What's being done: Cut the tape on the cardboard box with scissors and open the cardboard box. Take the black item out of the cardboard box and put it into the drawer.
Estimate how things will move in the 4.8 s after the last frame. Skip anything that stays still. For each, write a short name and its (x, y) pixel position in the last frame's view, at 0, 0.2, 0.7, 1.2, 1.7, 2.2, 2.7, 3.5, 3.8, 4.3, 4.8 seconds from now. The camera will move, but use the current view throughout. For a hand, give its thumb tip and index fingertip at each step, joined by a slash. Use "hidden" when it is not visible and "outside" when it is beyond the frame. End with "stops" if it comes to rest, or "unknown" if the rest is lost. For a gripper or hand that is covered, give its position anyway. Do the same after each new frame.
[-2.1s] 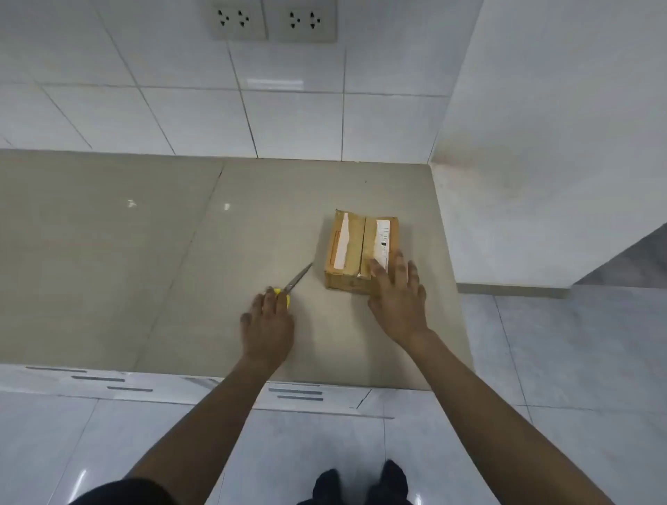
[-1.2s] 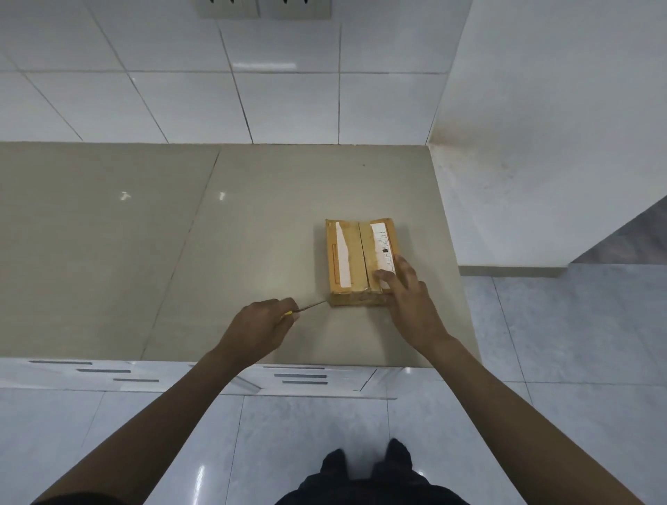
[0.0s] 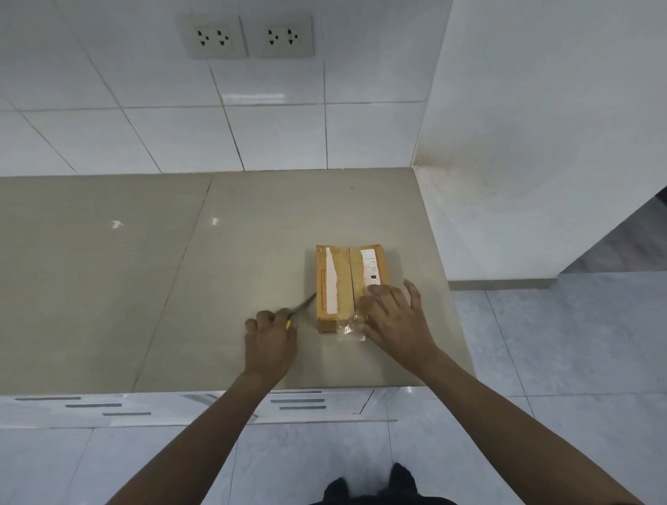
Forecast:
yellow-handled scissors: (295, 313) (302, 311) (283, 327) stops
brown cardboard box: (351, 287) (350, 292) (370, 320) (371, 321) (371, 322) (360, 309) (349, 312) (356, 319) (360, 313) (357, 297) (362, 281)
small black rectangular item: hidden hidden hidden hidden hidden hidden (355, 312) (355, 312) (355, 312) (354, 300) (365, 274)
strip of clear tape: (351, 325) (345, 325) (372, 351) (522, 259) (503, 328) hidden hidden hidden hidden hidden hidden
left hand: (290, 334)/(284, 327) (299, 321)/(294, 312) (326, 315)/(334, 287) (369, 336)/(343, 301) (370, 334)/(344, 298) (371, 324)/(327, 294) (295, 315)/(308, 320) (358, 349)/(329, 296) (351, 355)/(323, 298) (354, 343)/(316, 287) (349, 326)/(313, 285)
right hand: (363, 320)/(367, 302) (355, 327)/(354, 317) (380, 307)/(368, 314) (511, 275)/(501, 267) (444, 329)/(439, 330) (407, 342)/(406, 322) (380, 329)/(397, 300) (402, 316)/(388, 333) (387, 304)/(377, 273) (362, 295)/(370, 269) (372, 292)/(382, 275)

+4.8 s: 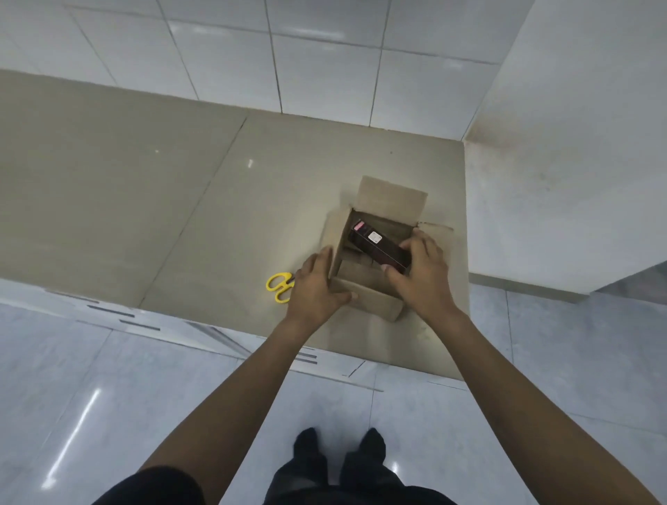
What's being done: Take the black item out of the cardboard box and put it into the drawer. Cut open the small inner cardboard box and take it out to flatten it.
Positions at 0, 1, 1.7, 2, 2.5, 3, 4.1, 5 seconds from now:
yellow-handled scissors: (286, 284) (286, 284) (286, 284) (286, 284) (286, 284) (286, 284) (292, 279) (307, 264)
small black rectangular item: (380, 246) (280, 308) (279, 309) (276, 317) (290, 366) (284, 369) hidden hidden
white drawer: (306, 350) (282, 342) (277, 351) (271, 375) (268, 371) (274, 361) (284, 343) (284, 343)
left hand: (353, 295)/(325, 246) (273, 331)/(292, 335) (255, 348)/(287, 355) (238, 392)/(275, 403) (252, 401)/(269, 410) (256, 381)/(278, 386) (280, 302)/(285, 295) (269, 290)/(280, 284)
right hand: (384, 267)/(399, 251) (304, 318)/(316, 298) (304, 319)/(317, 299) (302, 324)/(314, 306) (312, 380)/(315, 363) (305, 376)/(303, 372) (340, 348)/(340, 315) (396, 279)/(379, 255)

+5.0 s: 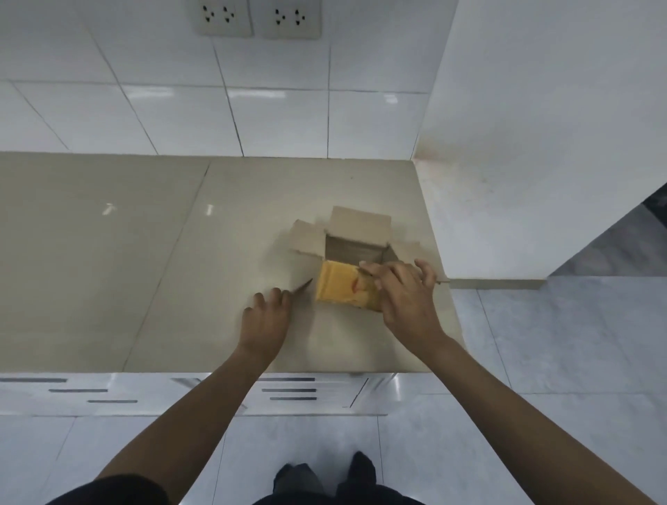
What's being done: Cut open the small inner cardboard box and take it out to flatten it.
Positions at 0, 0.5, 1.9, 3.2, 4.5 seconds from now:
yellow-handled scissors: (295, 292) (278, 250) (326, 238) (307, 336) (307, 336)
brown cardboard box: (356, 262) (353, 250) (356, 257) (347, 256) (343, 226)
strip of clear tape: hidden (352, 269) (352, 269) (356, 269) (406, 236)
left hand: (262, 324)/(272, 315) (260, 271)/(271, 252) (300, 243)/(330, 228) (324, 275)/(333, 220) (320, 191)/(302, 201)
right hand: (385, 285)/(365, 266) (363, 268)/(367, 212) (366, 267)/(369, 218) (359, 251)/(361, 233) (440, 228)/(432, 222)

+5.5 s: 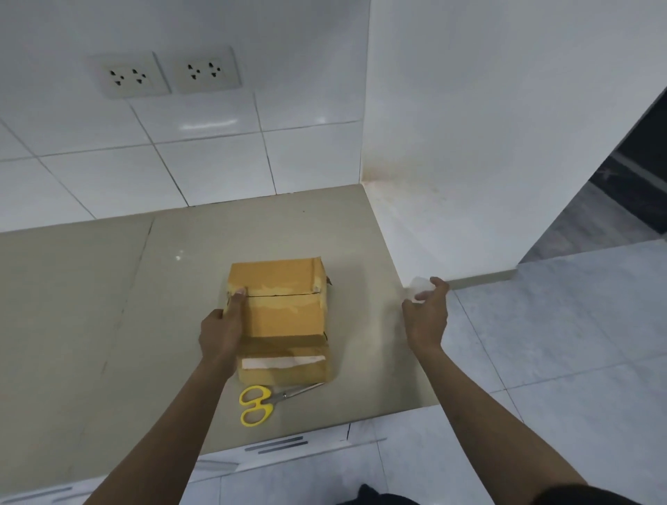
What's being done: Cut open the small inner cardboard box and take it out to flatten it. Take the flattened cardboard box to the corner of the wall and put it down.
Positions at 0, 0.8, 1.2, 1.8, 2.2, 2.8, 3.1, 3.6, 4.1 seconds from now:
brown cardboard box: (281, 315) (288, 313) (295, 318) (299, 312) (297, 313) (299, 292) (289, 318) (294, 323) (289, 324)
left hand: (238, 287)/(241, 318) (247, 285)/(239, 308) (274, 344)/(246, 297) (301, 310)/(256, 293) (236, 311)/(251, 297) (220, 342)/(256, 295) (264, 363)/(264, 343) (288, 311)/(283, 299) (241, 329)/(216, 327)
right hand: (408, 304)/(429, 281) (333, 274)/(327, 283) (323, 288)/(343, 270) (342, 272)/(343, 271) (344, 259)/(346, 248) (369, 301)/(362, 265) (355, 335)/(361, 310) (324, 313)/(332, 291) (342, 304)/(353, 276)

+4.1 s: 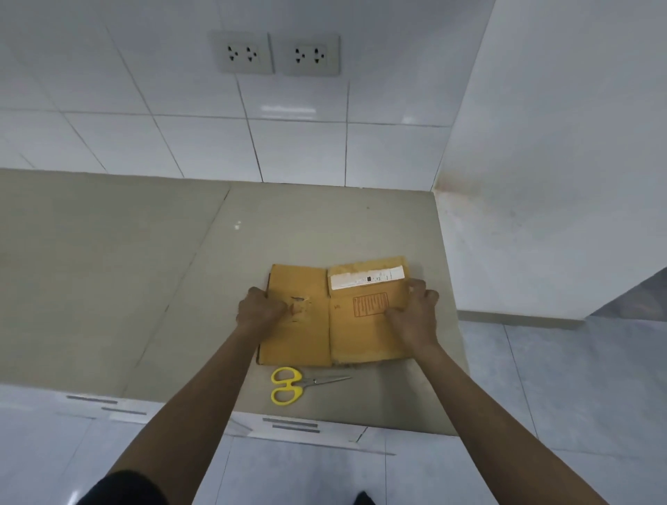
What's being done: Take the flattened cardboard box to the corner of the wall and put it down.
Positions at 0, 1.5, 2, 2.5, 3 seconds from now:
brown cardboard box: (333, 313) (651, 431) (654, 378) (582, 344) (528, 336)
left hand: (288, 306)/(265, 298) (544, 395)/(530, 364) (571, 350)/(558, 330) (524, 330)/(516, 320) (496, 327)/(487, 319)
right hand: (390, 308)/(408, 283) outside outside (639, 336)/(623, 342) (565, 330)/(556, 329)

